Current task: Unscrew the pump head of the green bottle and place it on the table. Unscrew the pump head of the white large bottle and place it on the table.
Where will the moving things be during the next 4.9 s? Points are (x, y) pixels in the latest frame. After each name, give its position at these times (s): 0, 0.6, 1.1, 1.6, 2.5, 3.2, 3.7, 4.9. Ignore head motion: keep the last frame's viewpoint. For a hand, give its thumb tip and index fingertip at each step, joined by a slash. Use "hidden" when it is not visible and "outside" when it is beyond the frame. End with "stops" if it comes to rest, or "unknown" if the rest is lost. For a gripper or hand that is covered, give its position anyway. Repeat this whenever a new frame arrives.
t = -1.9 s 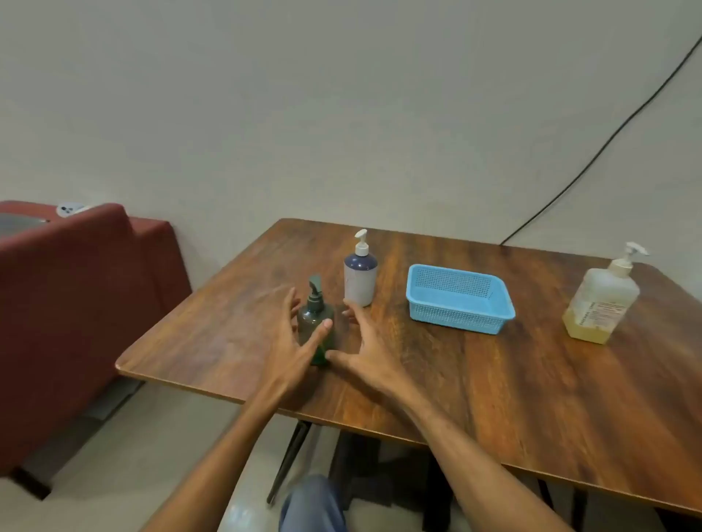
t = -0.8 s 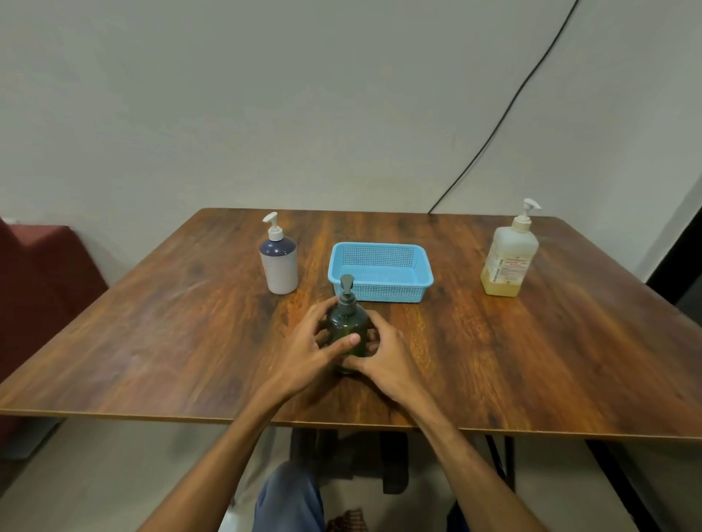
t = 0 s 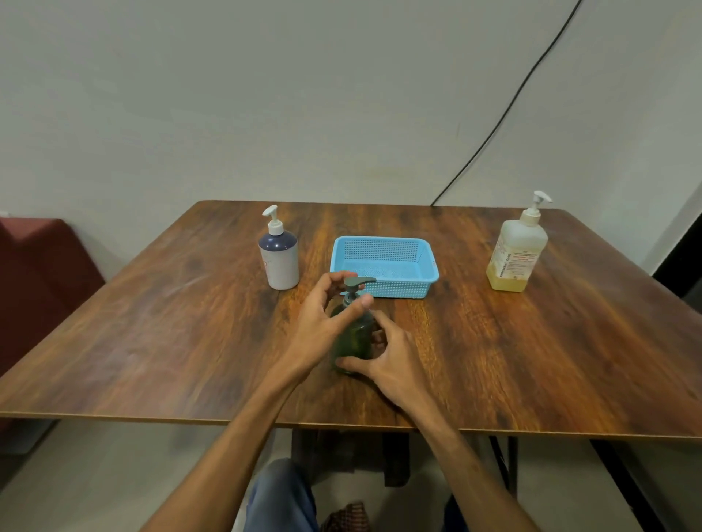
green pump head with yellow tube: (353, 290) (351, 290) (353, 290) (354, 291) (317, 245) (295, 340) (301, 350) (312, 346)
left hand: (368, 300)/(358, 277) (349, 313)/(353, 286) (370, 305)/(361, 276) (374, 305)/(352, 283) (336, 256)/(315, 239) (304, 350)/(303, 329) (289, 357)/(310, 337) (481, 269)/(475, 246)
right hand: (336, 357)/(357, 308) (335, 356)/(356, 308) (336, 355)/(357, 305) (337, 356)/(357, 309) (334, 359)/(357, 307) (334, 357)/(361, 308) (335, 357)/(360, 306) (497, 249)/(536, 233)

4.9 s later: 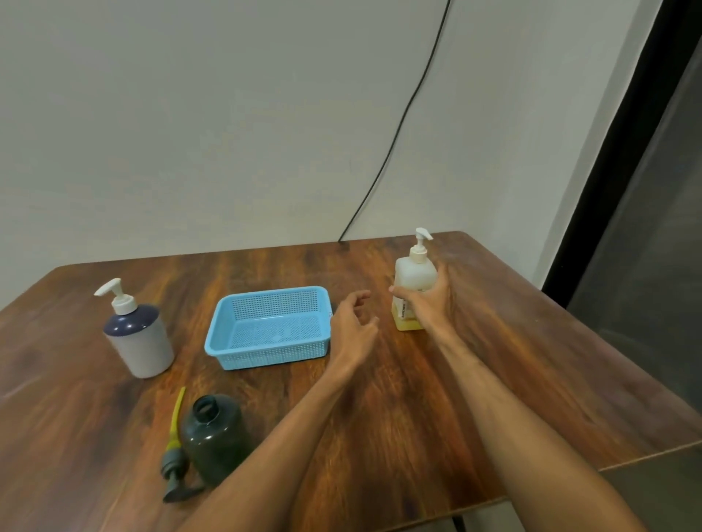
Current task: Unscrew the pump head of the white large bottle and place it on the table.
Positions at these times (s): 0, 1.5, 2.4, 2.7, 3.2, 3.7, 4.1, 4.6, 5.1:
large white bottle: (414, 292) (352, 424) (344, 426) (343, 424) (342, 425) (342, 423) (345, 419) (344, 419) (348, 414)
white pump head with tube: (419, 247) (350, 361) (336, 370) (328, 377) (326, 382) (322, 387) (315, 397) (307, 409) (339, 367)
left hand: (377, 317)/(368, 292) (370, 426)/(336, 351) (358, 421)/(326, 354) (357, 418)/(326, 353) stops
right hand: (391, 291)/(427, 268) (336, 445)/(361, 360) (338, 375)/(347, 357) (322, 378)/(347, 339) (318, 372)/(341, 341) (322, 362)/(350, 350) (317, 373)/(346, 346) (319, 370)/(341, 348) (381, 316)/(389, 282)

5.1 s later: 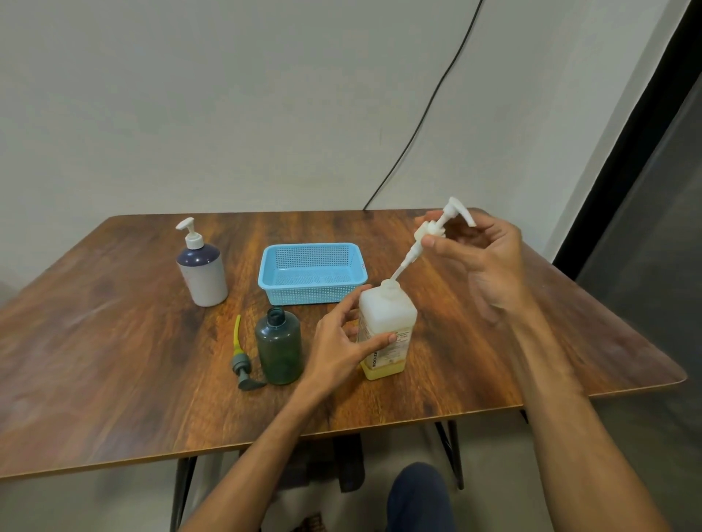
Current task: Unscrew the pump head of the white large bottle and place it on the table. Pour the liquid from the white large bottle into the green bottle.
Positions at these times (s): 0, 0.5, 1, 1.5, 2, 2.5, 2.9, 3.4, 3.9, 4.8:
green bottle: (279, 346) (279, 346) (279, 346) (279, 346) (279, 346) (279, 346) (283, 339) (297, 308) (297, 293) (297, 292)
large white bottle: (386, 331) (386, 331) (385, 332) (386, 331) (386, 331) (386, 330) (384, 328) (361, 285) (360, 268) (359, 261)
white pump head with tube: (430, 231) (485, 193) (436, 327) (425, 341) (399, 364) stops
left hand: (392, 331)/(368, 285) (394, 332)/(368, 284) (394, 333)/(370, 284) (395, 334)/(373, 284) (370, 332)/(343, 287) (312, 345)/(252, 309) (311, 346)/(274, 310) (324, 325)/(293, 279) (323, 312)/(298, 264) (321, 310)/(297, 263)
right hand: (427, 244)/(434, 220) (468, 205)/(484, 180) (423, 325)/(425, 314) (414, 341)/(422, 325) (396, 346)/(414, 296) (354, 347)/(397, 299) (357, 344)/(391, 301) (351, 322)/(361, 268) (367, 296)/(359, 241) (368, 293)/(361, 237)

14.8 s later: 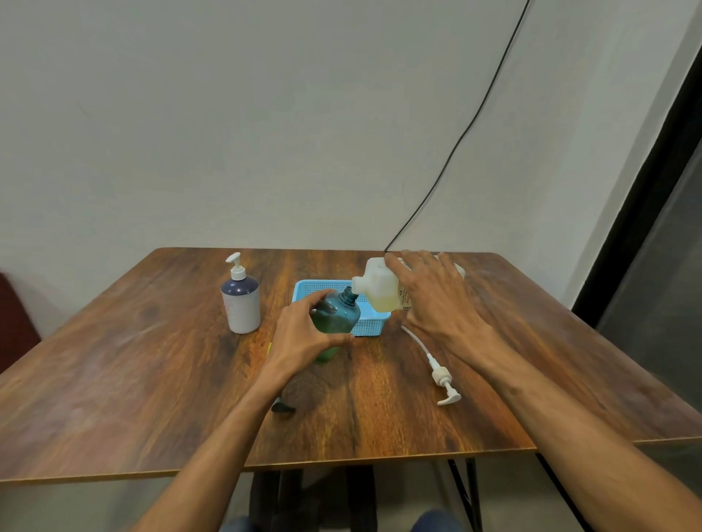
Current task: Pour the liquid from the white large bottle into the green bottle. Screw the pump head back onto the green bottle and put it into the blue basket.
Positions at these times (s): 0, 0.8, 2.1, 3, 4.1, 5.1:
green bottle: (333, 316) (334, 318) (320, 352) (321, 354) (321, 348) (306, 359)
green pump head with yellow tube: (281, 406) (281, 406) (281, 406) (281, 406) (271, 385) (254, 260)
large white bottle: (391, 284) (388, 286) (392, 342) (392, 348) stops
left hand: (353, 335)/(336, 291) (353, 336)/(333, 293) (341, 356)/(313, 322) (303, 337)/(277, 306) (269, 389)/(284, 370) (263, 271)/(259, 260)
right hand: (404, 309)/(392, 258) (403, 314)/(391, 260) (371, 354)/(397, 319) (383, 362)/(413, 349) (299, 368)/(336, 330) (287, 381)/(315, 336)

